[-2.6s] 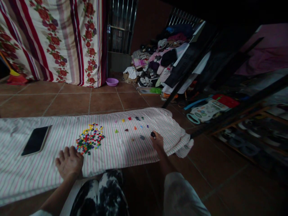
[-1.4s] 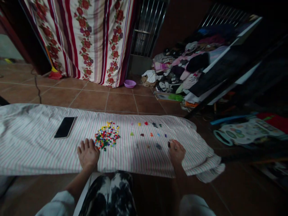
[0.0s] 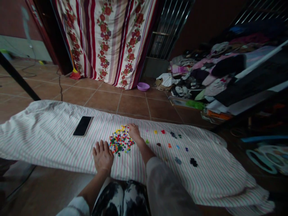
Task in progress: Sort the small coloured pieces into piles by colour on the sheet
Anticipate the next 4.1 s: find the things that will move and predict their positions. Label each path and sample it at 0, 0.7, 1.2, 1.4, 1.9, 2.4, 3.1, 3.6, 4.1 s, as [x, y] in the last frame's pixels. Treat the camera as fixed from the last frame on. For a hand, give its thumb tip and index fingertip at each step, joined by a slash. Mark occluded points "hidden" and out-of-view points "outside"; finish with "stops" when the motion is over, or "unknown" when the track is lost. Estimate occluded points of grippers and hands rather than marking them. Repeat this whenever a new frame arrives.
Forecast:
left hand: [108, 150]/[106, 142] [108, 150]/[106, 142] [108, 150]/[105, 142] [108, 150]/[105, 142] [108, 150]/[105, 142] [109, 155]/[105, 145] [107, 154]/[103, 144] [111, 141]/[113, 137] [119, 140]/[122, 134]
right hand: [131, 129]/[126, 125] [121, 143]/[116, 137] [131, 144]/[129, 134] [129, 143]/[127, 134] [131, 147]/[131, 140] [133, 149]/[132, 140] [132, 154]/[133, 146] stops

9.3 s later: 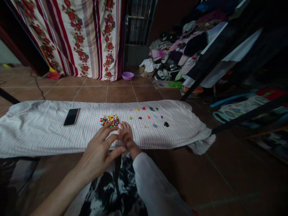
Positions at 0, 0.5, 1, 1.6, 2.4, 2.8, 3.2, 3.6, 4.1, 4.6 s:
small dark blue piece: hidden hidden hidden hidden [113, 113] [115, 113] [127, 115] [143, 116] [164, 117] [163, 117]
left hand: [115, 150]/[116, 147] [99, 131]/[98, 127] [99, 128]/[97, 126] stops
right hand: [119, 129]/[119, 124] [119, 129]/[119, 123] [120, 128]/[118, 123] [116, 115]/[113, 115] [115, 115]/[113, 115] [116, 115]/[114, 114] [128, 118]/[126, 116] unknown

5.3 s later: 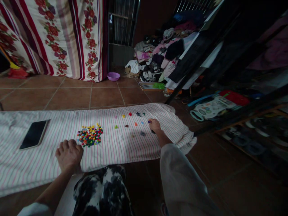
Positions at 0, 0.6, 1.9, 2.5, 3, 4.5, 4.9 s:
small brown piece: hidden hidden hidden hidden hidden [89, 132] [95, 131]
right hand: [151, 123]/[148, 121] [134, 121]/[132, 118] [98, 139]/[94, 138] [96, 139]/[90, 137] [93, 135]/[89, 134] [93, 134]/[90, 131] [99, 132]/[95, 130]

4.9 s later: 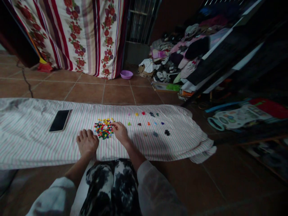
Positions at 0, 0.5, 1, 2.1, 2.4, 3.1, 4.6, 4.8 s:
small brown piece: [112, 125] [126, 123] [141, 121] stops
right hand: [114, 127]/[111, 124] [127, 124]/[125, 122] [143, 123]/[140, 121] [140, 125]/[137, 124] [139, 124]/[137, 122] [106, 132]/[103, 133] [108, 127]/[106, 127] [107, 126]/[105, 127]

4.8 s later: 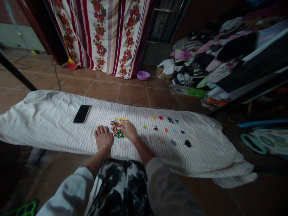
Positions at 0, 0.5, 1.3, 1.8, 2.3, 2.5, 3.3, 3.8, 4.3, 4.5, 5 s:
small black piece: hidden hidden [121, 122] [123, 122] [140, 126] [158, 129] [194, 147] [190, 145] stops
right hand: [122, 126]/[120, 127] [122, 126]/[120, 126] [121, 124]/[122, 122] [125, 123]/[126, 122] [143, 129]/[143, 126] [160, 132]/[160, 129] [197, 150]/[194, 146] [195, 149]/[191, 144] [194, 149]/[191, 144] [193, 149]/[192, 144] [169, 137]/[166, 134]

